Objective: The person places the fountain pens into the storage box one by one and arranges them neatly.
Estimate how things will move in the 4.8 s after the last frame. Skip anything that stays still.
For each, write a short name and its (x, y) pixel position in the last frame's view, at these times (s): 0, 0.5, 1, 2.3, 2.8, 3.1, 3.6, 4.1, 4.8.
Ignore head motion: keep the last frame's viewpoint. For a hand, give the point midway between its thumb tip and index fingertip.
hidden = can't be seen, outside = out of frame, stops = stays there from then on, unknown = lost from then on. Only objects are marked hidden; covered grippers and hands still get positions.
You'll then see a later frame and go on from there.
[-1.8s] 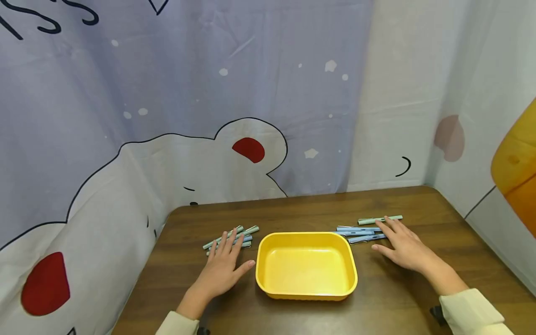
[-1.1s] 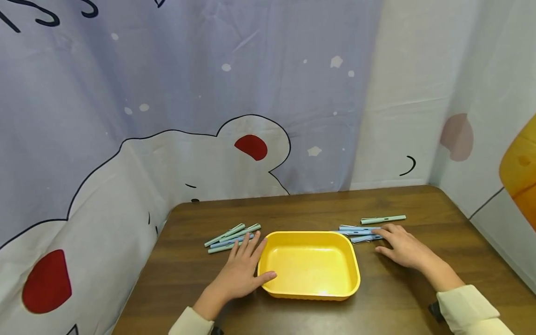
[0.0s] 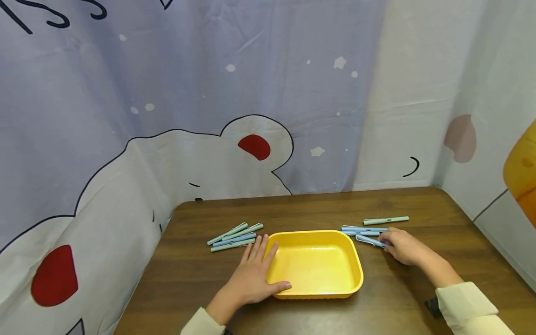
blue fountain pen: (375, 243) (384, 242) (378, 244) (350, 247) (338, 253) (328, 257) (318, 258) (306, 261) (295, 265)
right hand: (376, 245) (376, 243) (370, 242) (343, 243) (330, 251) (321, 253) (310, 255) (297, 259) (286, 263)

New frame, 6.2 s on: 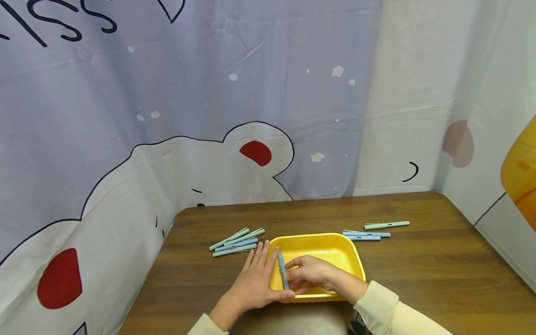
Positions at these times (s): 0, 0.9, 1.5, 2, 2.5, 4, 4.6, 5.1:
right hand: (282, 271) (282, 276) (284, 274) (295, 264) (316, 249) (351, 242) stops

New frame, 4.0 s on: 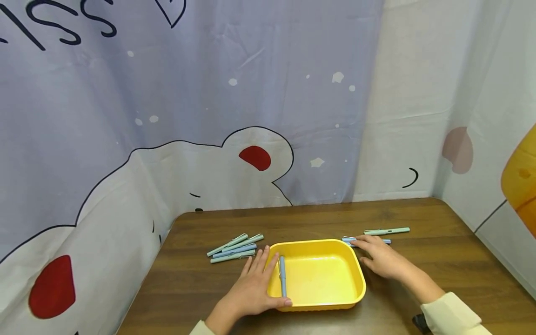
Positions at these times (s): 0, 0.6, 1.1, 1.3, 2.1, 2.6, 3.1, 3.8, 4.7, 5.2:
blue fountain pen: (358, 244) (358, 244) (361, 244) (362, 247) (364, 249) (371, 253) (367, 253) (352, 259) (322, 266) (307, 273)
right hand: (350, 248) (351, 246) (350, 246) (351, 249) (363, 252) (364, 254) (357, 249) (345, 255) (316, 262) (300, 269)

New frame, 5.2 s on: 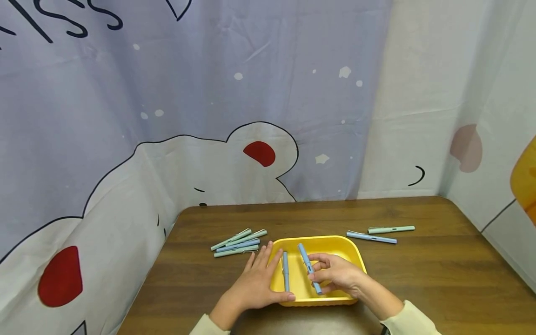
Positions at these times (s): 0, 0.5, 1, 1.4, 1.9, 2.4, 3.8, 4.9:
blue fountain pen: (310, 269) (300, 272) (296, 273) stops
right hand: (303, 265) (295, 270) (292, 272) (290, 274) (292, 274) (303, 267) (356, 238) (359, 242)

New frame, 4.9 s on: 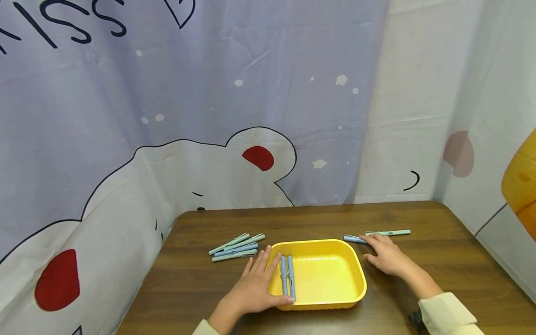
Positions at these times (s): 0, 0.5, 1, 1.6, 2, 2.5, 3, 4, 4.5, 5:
blue fountain pen: (368, 241) (368, 242) (369, 243) (368, 249) (369, 244) (370, 242) (361, 238) (329, 254) (318, 261) (311, 267)
right hand: (356, 245) (358, 243) (363, 242) (365, 247) (366, 246) (364, 240) (357, 236) (324, 251) (313, 257) (305, 263)

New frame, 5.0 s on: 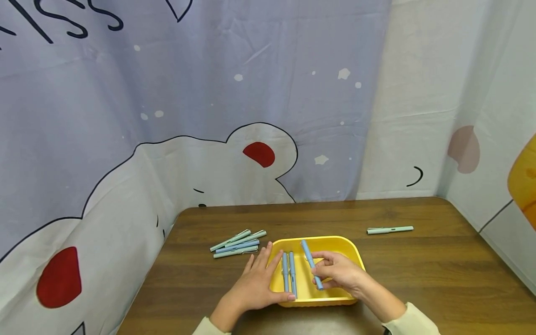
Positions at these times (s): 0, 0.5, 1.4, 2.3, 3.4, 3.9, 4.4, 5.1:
blue fountain pen: (312, 264) (305, 272) (303, 275) stops
right hand: (306, 261) (300, 269) (299, 274) (304, 272) (351, 243) (365, 239) (373, 237) (377, 233)

